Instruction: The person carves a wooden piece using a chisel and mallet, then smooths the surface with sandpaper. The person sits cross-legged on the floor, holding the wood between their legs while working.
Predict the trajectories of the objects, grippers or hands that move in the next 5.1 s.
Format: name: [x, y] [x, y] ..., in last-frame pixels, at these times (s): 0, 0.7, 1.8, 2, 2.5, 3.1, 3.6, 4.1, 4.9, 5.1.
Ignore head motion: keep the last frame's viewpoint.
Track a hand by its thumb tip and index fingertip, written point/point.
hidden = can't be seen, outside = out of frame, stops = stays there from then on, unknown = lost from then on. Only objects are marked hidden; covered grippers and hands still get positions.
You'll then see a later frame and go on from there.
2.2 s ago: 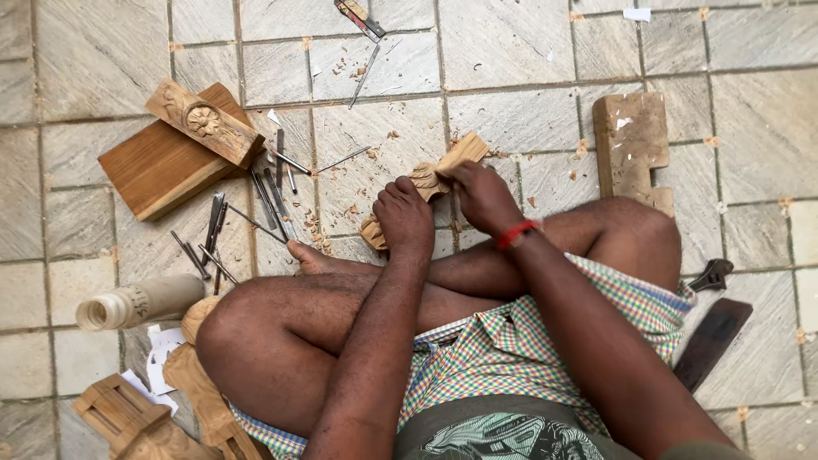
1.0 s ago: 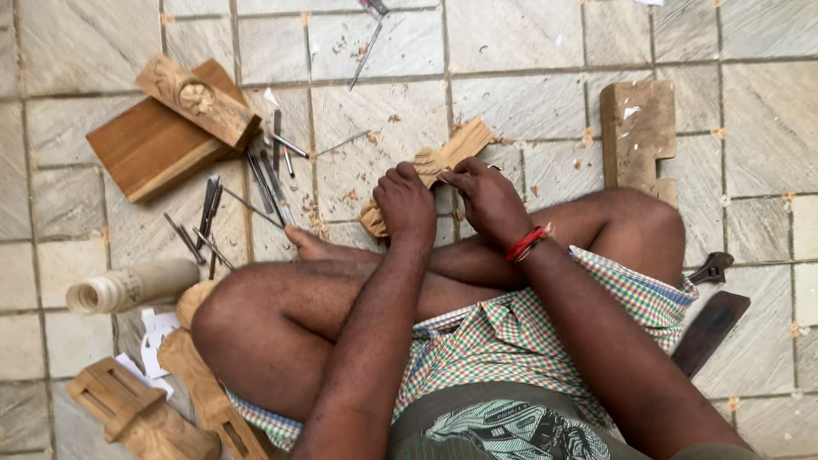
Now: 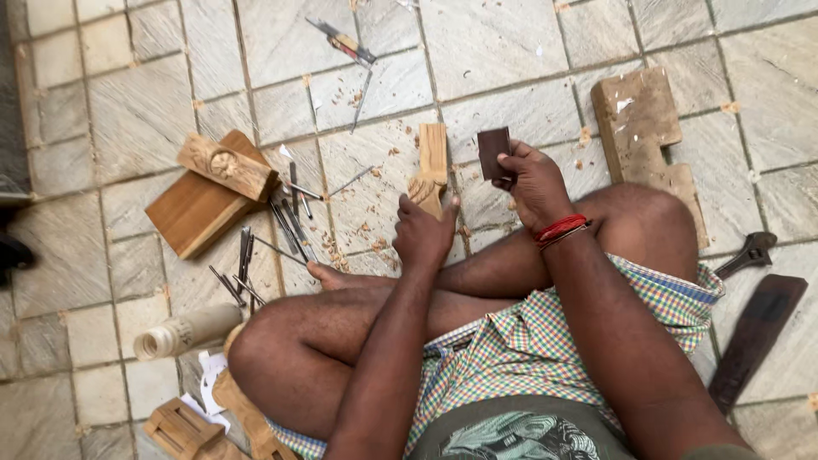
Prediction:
carved wooden leg: [427, 188] [427, 187] [423, 178] [422, 187] [423, 183] [423, 181] [410, 185] [397, 179] [412, 192] [397, 219]
dark brown sandpaper piece: [493, 153] [453, 170] [437, 150] [440, 167] [434, 157] [464, 149] [470, 146] [463, 166] [452, 188] [434, 199]
left hand: [453, 202]/[397, 195] [460, 202]/[410, 202] [452, 200]/[410, 201] [452, 196]/[408, 198] [457, 198]/[407, 197] [457, 199]/[407, 199] [444, 193]/[398, 195] [435, 195]/[388, 189] [415, 216]/[358, 174] [366, 201]/[352, 166]
right hand: [500, 148]/[493, 139] [448, 161]/[450, 158] [432, 159]/[441, 161] [426, 157]/[440, 160] [432, 161]/[439, 156] [454, 147]/[459, 146] [467, 138]/[469, 138] [467, 153]/[460, 151] [451, 172]/[441, 169] [432, 187]/[425, 187]

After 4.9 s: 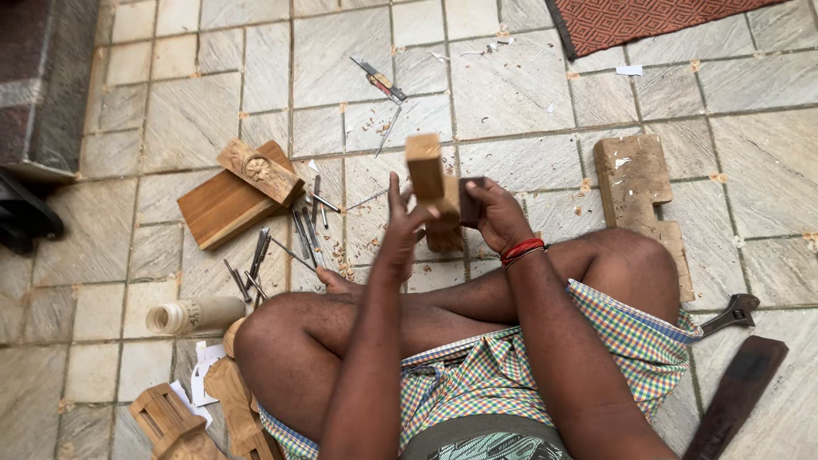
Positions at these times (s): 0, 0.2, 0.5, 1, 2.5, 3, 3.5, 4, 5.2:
carved wooden leg: [435, 194] [418, 213] [410, 222] [401, 216] [410, 227] [411, 229] [411, 229] [410, 213] [410, 206]
dark brown sandpaper piece: [470, 199] [453, 207] [453, 194] [430, 214] [434, 217] [439, 223] [463, 215] [445, 227] [436, 195]
left hand: [435, 213]/[388, 176] [394, 190]/[385, 164] [373, 203]/[371, 192] [370, 193]/[364, 182] [362, 199]/[360, 192] [362, 200]/[360, 193] [358, 190]/[357, 184] [382, 154]/[384, 155] [384, 149]/[384, 152]
right hand: [472, 184]/[463, 182] [453, 195]/[446, 196] [451, 204]/[444, 197] [433, 231]/[419, 215] [438, 223]/[427, 205] [441, 226]/[428, 210] [474, 207]/[461, 202] [444, 218]/[441, 213] [430, 199]/[434, 199]

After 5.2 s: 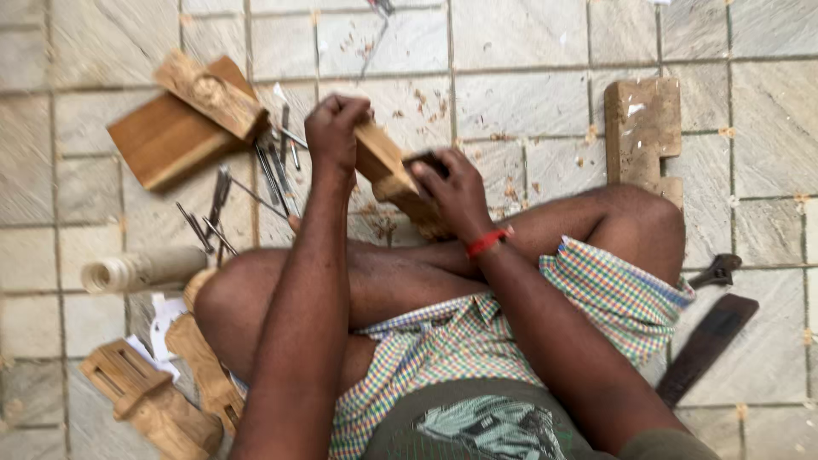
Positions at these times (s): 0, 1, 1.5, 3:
dark brown sandpaper piece: [426, 165] [446, 205] [439, 199] [426, 165]
left hand: [365, 106]/[364, 109] [361, 115]/[359, 115] [354, 115]/[358, 113] [358, 124]/[358, 124]
right hand: [419, 169]/[424, 168] [447, 202]/[442, 204] [429, 181]/[436, 186] [420, 171]/[424, 175]

